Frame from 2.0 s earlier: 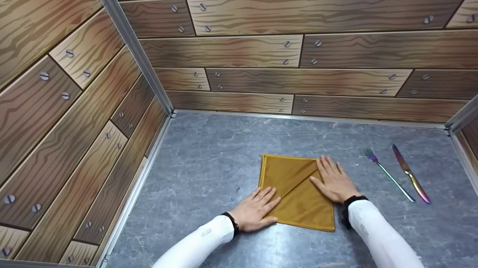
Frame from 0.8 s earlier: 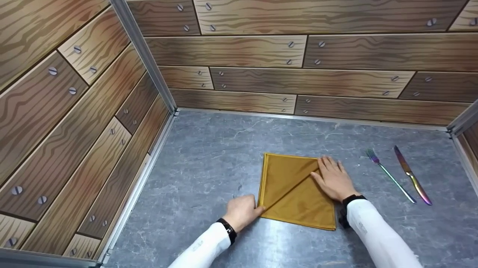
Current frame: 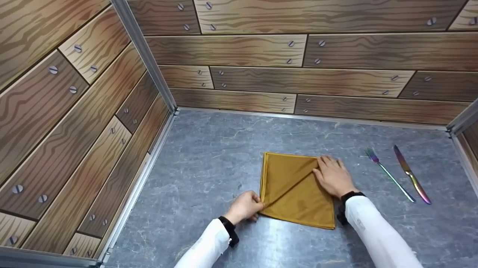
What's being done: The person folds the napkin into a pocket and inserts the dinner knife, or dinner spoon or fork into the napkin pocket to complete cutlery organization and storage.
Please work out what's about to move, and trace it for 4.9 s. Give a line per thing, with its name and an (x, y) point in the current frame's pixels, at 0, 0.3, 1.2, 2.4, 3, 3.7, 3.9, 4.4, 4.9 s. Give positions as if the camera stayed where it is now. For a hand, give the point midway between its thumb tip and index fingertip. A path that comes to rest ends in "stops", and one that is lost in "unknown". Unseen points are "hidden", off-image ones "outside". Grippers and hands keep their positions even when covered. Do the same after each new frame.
mustard yellow cloth napkin: (297, 190) (296, 189) (307, 191) (298, 195) (269, 173) (249, 172) (259, 180) (277, 190) (287, 192)
left hand: (269, 206) (269, 204) (284, 214) (278, 210) (263, 195) (265, 198) (282, 211) (312, 224) (328, 229)
right hand: (321, 166) (317, 163) (266, 170) (279, 151) (265, 133) (275, 140) (291, 150) (314, 164) (323, 166)

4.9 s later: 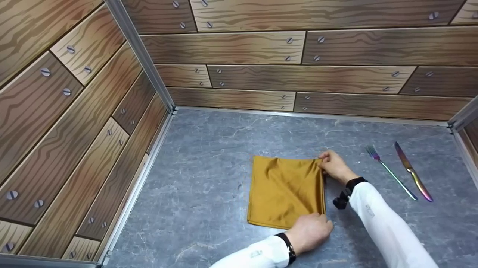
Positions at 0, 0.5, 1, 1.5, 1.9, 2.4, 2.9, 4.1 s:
left hand: (329, 229) (333, 232) (333, 232) (330, 226) (284, 172) (276, 172) (276, 172) (278, 200)
right hand: (323, 165) (330, 167) (328, 167) (332, 163) (316, 167) (315, 174) unknown

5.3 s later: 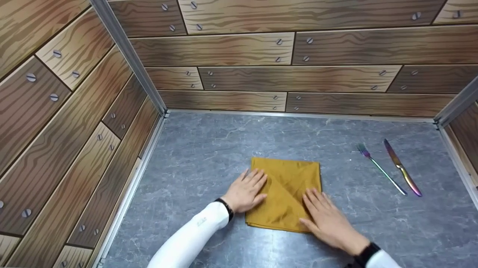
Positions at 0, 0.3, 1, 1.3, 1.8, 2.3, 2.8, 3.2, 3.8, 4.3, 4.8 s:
mustard yellow cloth napkin: (285, 194) (285, 194) (286, 193) (286, 192) (285, 192) (287, 191) (290, 190) (290, 186) stops
left hand: (273, 187) (276, 177) (273, 175) (269, 176) (261, 187) (260, 203) (266, 217) (267, 216) (266, 214) (262, 211) (259, 208)
right hand: (307, 208) (312, 226) (315, 232) (319, 217) (322, 200) (323, 185) (317, 174) (315, 168) (311, 169) (310, 194) (313, 217)

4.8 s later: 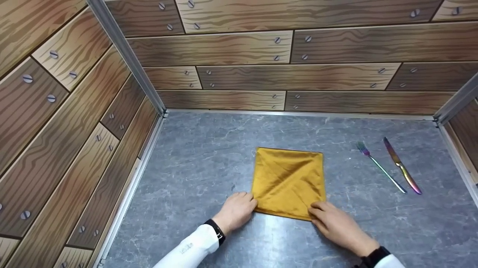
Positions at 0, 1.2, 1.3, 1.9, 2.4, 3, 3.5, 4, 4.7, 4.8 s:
mustard yellow cloth napkin: (289, 183) (290, 181) (289, 181) (290, 182) (290, 174) stops
left hand: (258, 207) (262, 201) (261, 201) (260, 199) (261, 189) (262, 181) stops
right hand: (313, 215) (322, 211) (324, 210) (326, 206) (327, 197) (328, 192) stops

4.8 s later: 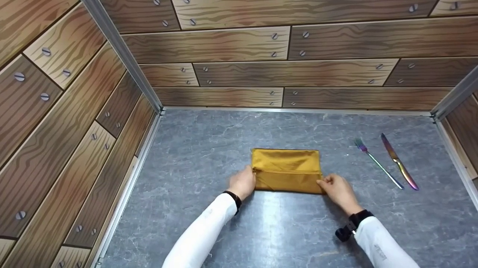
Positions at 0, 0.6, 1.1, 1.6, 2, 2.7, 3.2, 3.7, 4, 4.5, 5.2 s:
left hand: (260, 177) (260, 177) (259, 175) (275, 176) (279, 185) stops
right hand: (325, 185) (324, 186) (324, 185) (325, 184) (324, 185) (308, 182) (282, 192) (292, 190) (303, 189) (306, 190) unknown

